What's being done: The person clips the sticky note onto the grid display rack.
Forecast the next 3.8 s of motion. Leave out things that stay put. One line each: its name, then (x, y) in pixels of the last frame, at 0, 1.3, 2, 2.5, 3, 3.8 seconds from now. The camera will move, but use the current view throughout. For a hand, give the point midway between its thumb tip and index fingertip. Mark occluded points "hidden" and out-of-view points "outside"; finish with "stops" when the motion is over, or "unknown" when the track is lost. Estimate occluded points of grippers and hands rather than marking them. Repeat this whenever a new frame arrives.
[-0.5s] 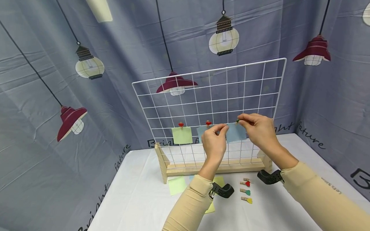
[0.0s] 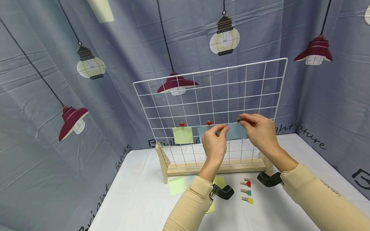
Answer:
left hand: (232, 126) (226, 138) (214, 148) (200, 152) (186, 157) (173, 163)
right hand: (245, 118) (249, 135) (256, 147) (260, 151) (263, 155) (263, 158)

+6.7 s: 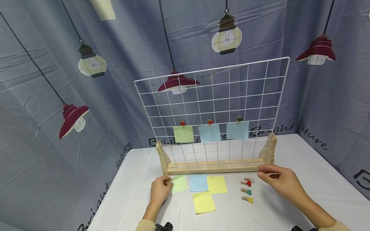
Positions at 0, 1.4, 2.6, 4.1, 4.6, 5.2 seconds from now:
green sticky note: (179, 184) (176, 182) (179, 177) stops
left hand: (176, 182) (172, 178) (176, 172) stops
right hand: (262, 171) (261, 171) (259, 178) (257, 180) (261, 177) (258, 170)

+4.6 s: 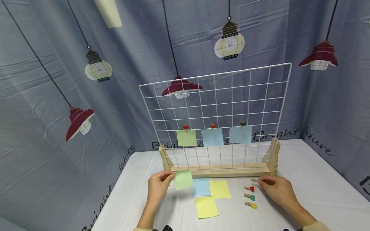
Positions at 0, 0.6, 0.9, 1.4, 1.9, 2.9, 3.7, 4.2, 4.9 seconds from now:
green sticky note: (183, 180) (183, 180) (183, 181) (183, 181) (183, 180) (180, 169) (181, 166) stops
wooden clip with white heart: (256, 181) (255, 178) (250, 176) (245, 174) (232, 170) (204, 163) (190, 159) (184, 157) (183, 156)
left hand: (179, 174) (179, 175) (178, 175) (179, 175) (179, 173) (177, 164) (179, 160) stops
right hand: (264, 182) (261, 175) (257, 174) (251, 171) (238, 168) (210, 162) (195, 158) (189, 157) (186, 156)

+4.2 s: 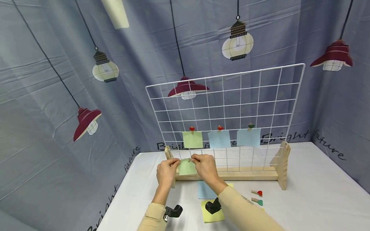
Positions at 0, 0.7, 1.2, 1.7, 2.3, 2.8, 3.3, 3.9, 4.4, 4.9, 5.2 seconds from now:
left hand: (185, 160) (185, 160) (185, 160) (184, 160) (184, 161) (190, 164) (196, 166) (202, 172) (204, 174) stops
right hand: (194, 159) (192, 158) (190, 156) (190, 155) (194, 159) (199, 164) (210, 170) (225, 171) (244, 172) (259, 178) (268, 176)

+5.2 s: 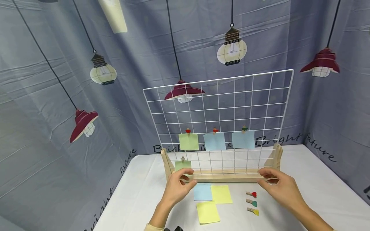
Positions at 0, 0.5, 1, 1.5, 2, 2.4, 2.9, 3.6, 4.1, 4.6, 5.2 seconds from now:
yellow sticky note: (208, 212) (208, 212) (208, 212) (208, 212) (208, 212) (208, 212) (208, 212) (206, 214) (205, 206) (205, 194) (204, 185)
left hand: (200, 177) (200, 179) (201, 186) (203, 196) (204, 203) (205, 206) (205, 209) (204, 206) (202, 199) (201, 187) (201, 177)
right hand: (261, 176) (265, 176) (267, 175) (268, 176) (266, 179) (266, 180) (266, 183) (266, 182) (266, 182) (264, 183) (264, 185)

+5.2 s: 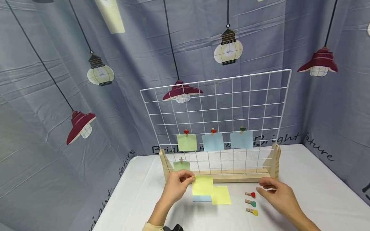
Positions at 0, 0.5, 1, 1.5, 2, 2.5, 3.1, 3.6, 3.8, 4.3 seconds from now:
wooden clip with red heart: (250, 194) (250, 194) (250, 194) (250, 194) (250, 194) (250, 194) (252, 191) (253, 184) (252, 181) (247, 174)
right hand: (263, 185) (261, 189) (258, 190) (256, 193) (256, 195) (257, 195) (259, 192) (259, 182) (258, 179) (254, 172)

